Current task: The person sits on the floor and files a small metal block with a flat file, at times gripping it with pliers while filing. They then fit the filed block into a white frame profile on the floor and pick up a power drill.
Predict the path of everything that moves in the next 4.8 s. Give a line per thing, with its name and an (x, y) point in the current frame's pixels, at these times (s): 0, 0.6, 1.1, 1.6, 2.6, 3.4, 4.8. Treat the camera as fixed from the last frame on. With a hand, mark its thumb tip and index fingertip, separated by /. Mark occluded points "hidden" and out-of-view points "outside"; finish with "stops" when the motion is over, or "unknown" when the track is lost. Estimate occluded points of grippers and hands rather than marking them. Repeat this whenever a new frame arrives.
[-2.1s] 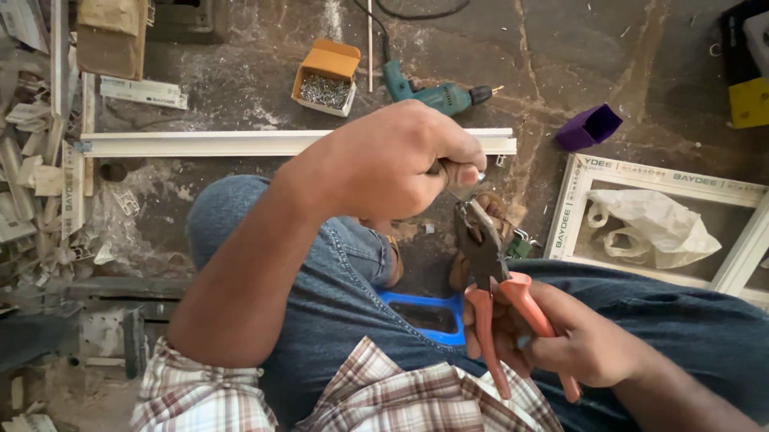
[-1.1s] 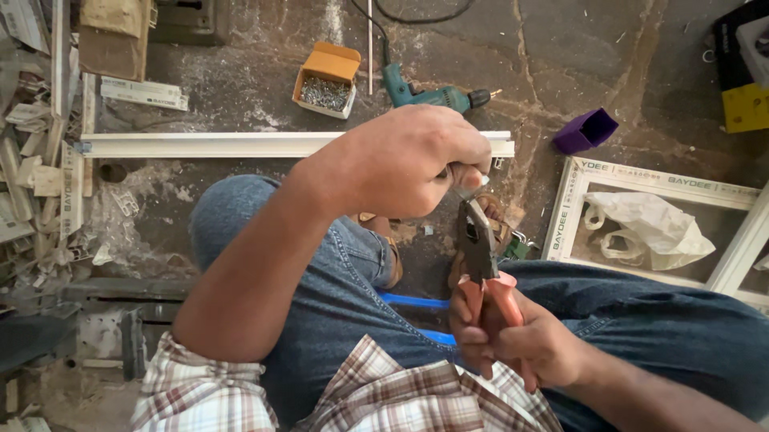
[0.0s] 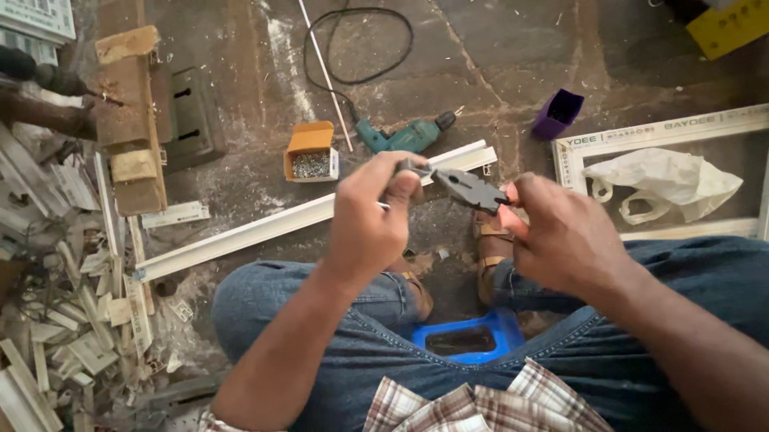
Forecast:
orange-handled pliers: (490, 200) (492, 261) (480, 240) (482, 251) (482, 320) (484, 266) (506, 214)
small silver metal block: (415, 169) (415, 186) (401, 156) (422, 182) (423, 239) (425, 204) (395, 133)
left hand: (419, 170)/(420, 161) (392, 159)/(429, 185) (392, 145)/(417, 160) (418, 166)/(427, 185) (429, 241)/(400, 243) (432, 211)/(407, 217) (403, 152)/(409, 136)
right hand: (498, 227)/(512, 203) (537, 336)/(496, 307) (522, 312)/(465, 283) (536, 324)/(474, 303) (546, 396)/(490, 382) (501, 311)/(478, 280) (498, 248)/(470, 233)

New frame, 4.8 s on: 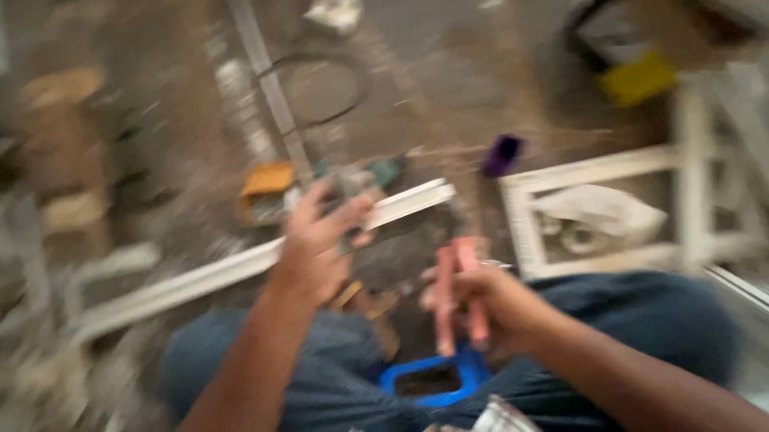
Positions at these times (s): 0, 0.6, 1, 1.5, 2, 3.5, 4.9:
orange-handled pliers: (460, 258) (453, 253) (434, 292) (415, 331) stops
small silver metal block: (350, 186) (344, 190) (327, 191) (386, 209) (449, 207) (435, 251) (452, 245)
flat dark metal piece (file): hidden (338, 237) (321, 234) (362, 253) (392, 268) hidden hidden
left hand: (359, 205)/(364, 188) (344, 193)/(366, 165) (320, 188)/(342, 174) (366, 222)/(397, 197) (395, 217)/(448, 223) (423, 250)/(428, 218) (427, 260)/(425, 223)
right hand: (455, 290)/(429, 275) (443, 286)/(430, 278) (437, 325)/(455, 321) (425, 247)/(425, 234) (466, 230)/(471, 223) (450, 256)/(453, 218) (479, 268)/(484, 223)

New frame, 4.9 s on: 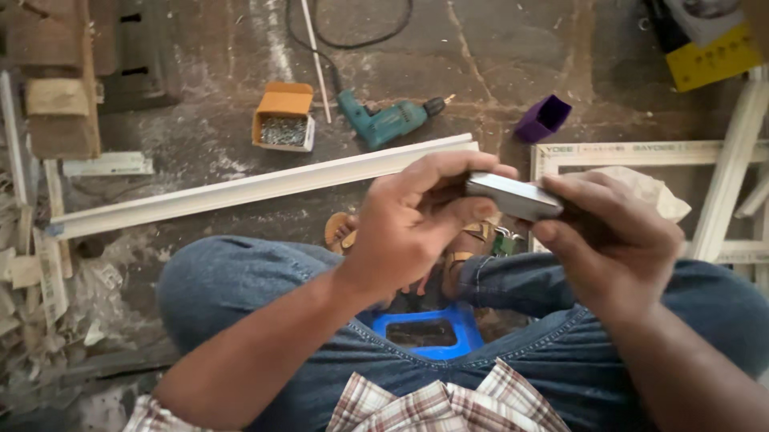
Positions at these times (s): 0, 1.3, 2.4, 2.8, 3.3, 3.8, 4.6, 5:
small silver metal block: (514, 197) (471, 187) (491, 162) (479, 158) (473, 157) (468, 156) (470, 161) (472, 163)
left hand: (486, 208)/(493, 165) (456, 182)/(467, 162) (394, 190)/(391, 152) (385, 181)/(388, 164) (386, 179)/(389, 163) (384, 181)/(390, 162) (384, 182)/(388, 165) (383, 202)/(377, 193)
right hand: (536, 227)/(553, 178) (521, 192)/(514, 187) (501, 162)/(506, 156) (489, 154)/(490, 149) (472, 157)/(467, 153) (471, 159)/(465, 153) (471, 165)/(467, 160) (496, 171)/(493, 169)

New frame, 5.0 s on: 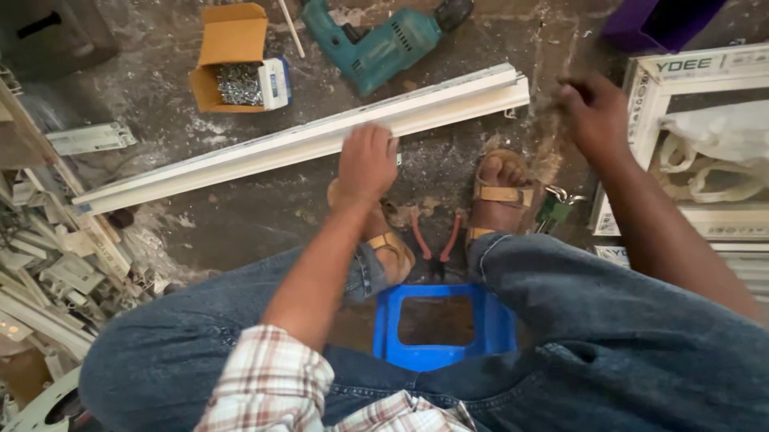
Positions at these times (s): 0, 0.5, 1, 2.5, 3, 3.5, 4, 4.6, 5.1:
small silver metal block: (524, 82) (527, 88) (530, 94) (513, 96) (506, 95) stops
left hand: (397, 147)/(389, 134) (435, 171)/(445, 148) (497, 136)/(493, 118) (495, 145)/(499, 127) (490, 146)/(491, 132) (488, 143)/(488, 134) (490, 142)/(488, 136) (487, 145)/(485, 138) (484, 145)/(482, 139)
right hand: (563, 89)/(561, 82) (525, 163)/(522, 150) (536, 101)/(542, 85) (517, 112)/(526, 92) (511, 100)/(516, 90) (510, 97)/(514, 90) (510, 96)/(514, 87) (510, 93)/(514, 83) (512, 105)/(523, 90)

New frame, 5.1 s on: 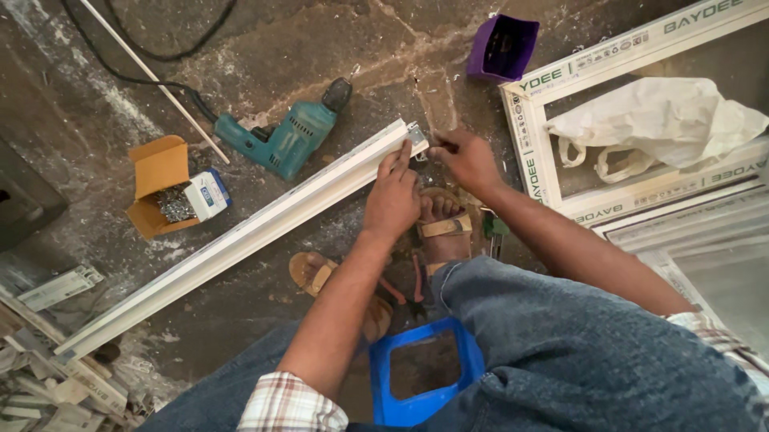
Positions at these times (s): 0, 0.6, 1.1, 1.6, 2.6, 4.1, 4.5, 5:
left hand: (416, 186)/(413, 181) (414, 187)/(411, 182) (403, 164)/(406, 141) (388, 164)/(366, 125) (381, 176)/(365, 132) (385, 176)/(369, 132) stops
right hand: (423, 148)/(430, 132) (419, 143)/(419, 133) (430, 137)/(434, 123) (421, 119)/(422, 109) (422, 115)/(426, 109) (415, 132)/(420, 121) (402, 141)/(423, 129) (403, 137)/(421, 132)

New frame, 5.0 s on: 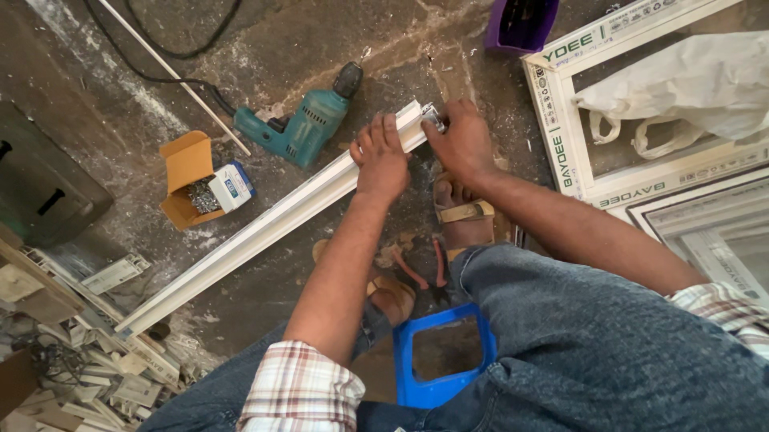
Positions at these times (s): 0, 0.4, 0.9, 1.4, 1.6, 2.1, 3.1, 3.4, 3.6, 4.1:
teal power drill: (311, 126) (311, 126) (311, 126) (311, 126) (311, 126) (311, 126) (316, 114) (254, 171) outside outside
left hand: (408, 158)/(388, 115) (408, 158)/(388, 113) (409, 156)/(389, 113) (274, 171)/(256, 166) (208, 200)/(203, 190) (219, 187)/(217, 180) (349, 133)/(321, 105) (316, 167)/(270, 129) (233, 277)/(177, 238) outside/(248, 392)
right hand: (420, 120)/(439, 113) (418, 119)/(440, 114) (420, 122)/(442, 112) (467, 155)/(487, 129) (478, 150)/(499, 130) (494, 155)/(510, 139) (514, 147)/(523, 141) (568, 87)/(569, 82) outside outside

